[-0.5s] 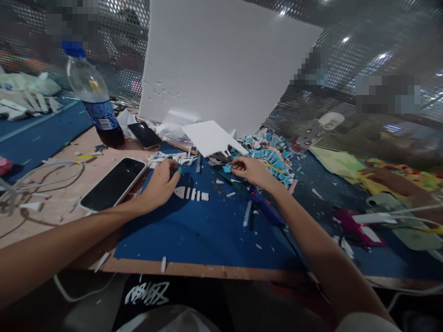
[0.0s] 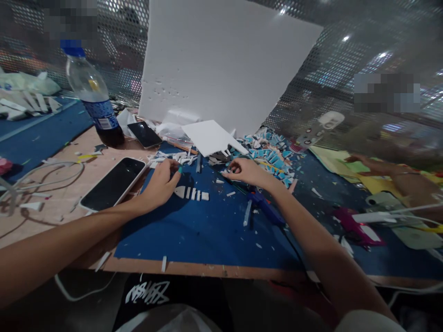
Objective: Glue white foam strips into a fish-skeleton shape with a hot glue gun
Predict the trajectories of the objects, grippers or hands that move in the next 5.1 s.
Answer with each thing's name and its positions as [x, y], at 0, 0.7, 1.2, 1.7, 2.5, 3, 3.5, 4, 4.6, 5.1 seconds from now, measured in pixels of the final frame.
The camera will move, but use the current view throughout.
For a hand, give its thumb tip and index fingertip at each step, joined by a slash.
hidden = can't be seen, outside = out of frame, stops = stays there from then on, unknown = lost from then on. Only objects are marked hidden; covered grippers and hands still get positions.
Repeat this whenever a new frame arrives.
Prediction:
blue hot glue gun: [262, 202] [262, 202] [262, 202] [262, 202] [278, 179] [276, 169] [270, 172] [264, 174] [268, 174] [264, 175]
white foam fish tail piece: [226, 172] [206, 171] [202, 186] [196, 184] [194, 185] [195, 177] [220, 173] [219, 173] hidden hidden
left hand: [178, 171]/[178, 166] [199, 184]/[202, 169] [200, 192]/[208, 181] [197, 189]/[200, 178] [194, 189]/[196, 180] [197, 181]/[197, 175] [222, 178]/[222, 171] [221, 180]/[220, 171] [175, 159]/[173, 156] [180, 150]/[179, 146]
right hand: [226, 173]/[229, 170] [220, 181]/[206, 173] [220, 193]/[204, 189] [248, 201]/[254, 169] [275, 191]/[276, 199] [278, 179]/[276, 180] unknown

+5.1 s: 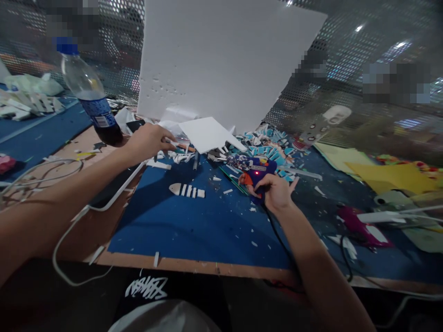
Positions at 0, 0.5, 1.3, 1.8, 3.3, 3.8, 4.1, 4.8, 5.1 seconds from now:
blue hot glue gun: [259, 171] [257, 171] [250, 173] [249, 172] [243, 173] [236, 181] [240, 180] [242, 173] [260, 166]
white foam fish tail piece: hidden [187, 151] [205, 166] [201, 161] [191, 172] [189, 173] [191, 176] [170, 155] [171, 154]
left hand: [176, 147]/[175, 143] [189, 155]/[191, 144] [204, 170]/[211, 164] [201, 164]/[204, 159] [193, 177]/[193, 169] [191, 174]/[188, 165] [195, 181]/[189, 173] [172, 158]/[169, 152] [173, 158]/[168, 152]
right hand: [259, 179]/[264, 189] [257, 183]/[260, 188] [253, 191]/[249, 191] [253, 189]/[251, 190] [230, 187]/[232, 185] [227, 194]/[229, 198] [228, 191]/[230, 196] [230, 182]/[238, 194] [249, 168]/[254, 177]

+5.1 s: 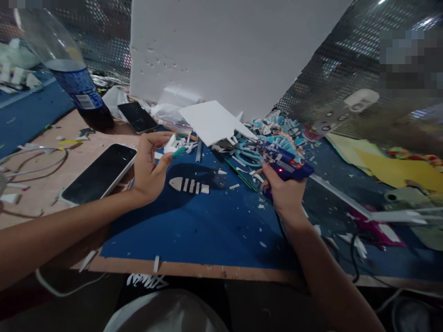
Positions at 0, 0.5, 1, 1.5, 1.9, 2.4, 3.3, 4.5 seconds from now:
blue hot glue gun: [285, 163] [305, 162] [278, 165] [272, 167] [277, 166] [277, 165] [317, 158] [306, 159]
white foam fish tail piece: [171, 145] [173, 144] [189, 142] [190, 140] [203, 177] hidden hidden [199, 176]
left hand: [174, 150]/[168, 143] [178, 146]/[173, 144] [186, 153]/[182, 151] [188, 153]/[185, 158] [200, 177]/[206, 183] unknown
right hand: [262, 162]/[266, 173] [280, 155]/[282, 165] [260, 166]/[259, 178] [254, 166]/[252, 170] [257, 164]/[259, 164] [258, 162]/[259, 163] [285, 156]/[294, 159] [280, 157]/[297, 148]

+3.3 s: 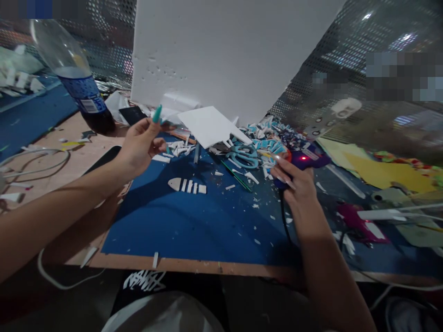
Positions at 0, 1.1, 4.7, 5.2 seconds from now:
blue hot glue gun: [303, 159] [296, 160] [239, 189] [239, 189]
left hand: [160, 117]/[160, 128] [198, 178]/[195, 172] [199, 181]/[194, 174] [200, 181]/[194, 175]
right hand: [275, 157]/[284, 160] [272, 158]/[287, 150] [228, 198]/[234, 201] [230, 196]/[238, 197]

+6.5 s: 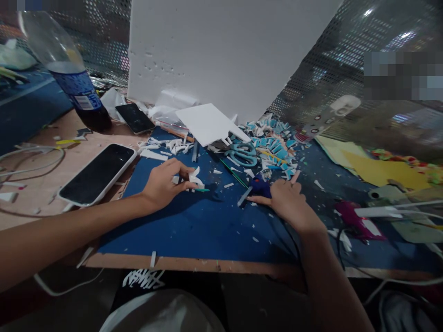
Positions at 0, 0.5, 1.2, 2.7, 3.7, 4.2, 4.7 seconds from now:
white foam fish tail piece: [195, 177] [200, 188] [200, 185] [214, 183] [212, 186] [210, 189] [210, 190]
left hand: [200, 183]/[186, 181] [203, 195]/[201, 181] [204, 192]/[201, 179] [196, 195]/[200, 168] stops
right hand: [250, 196]/[274, 191] [209, 168]/[213, 186] [203, 172]/[204, 187] [223, 187]/[221, 171] [218, 192]/[216, 181] [216, 195]/[214, 184] [215, 195]/[214, 185]

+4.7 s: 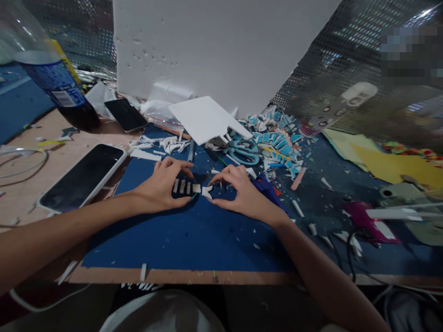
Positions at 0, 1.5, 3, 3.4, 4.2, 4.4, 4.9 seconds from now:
left hand: [190, 196]/[194, 168] [190, 196]/[194, 172] [190, 198]/[195, 171] [198, 199]/[206, 166] [199, 196]/[208, 170] [198, 197]/[206, 170] [192, 197]/[200, 167]
right hand: [212, 199]/[212, 187] [218, 200]/[222, 199] [199, 221]/[217, 184] [201, 222]/[221, 186] unknown

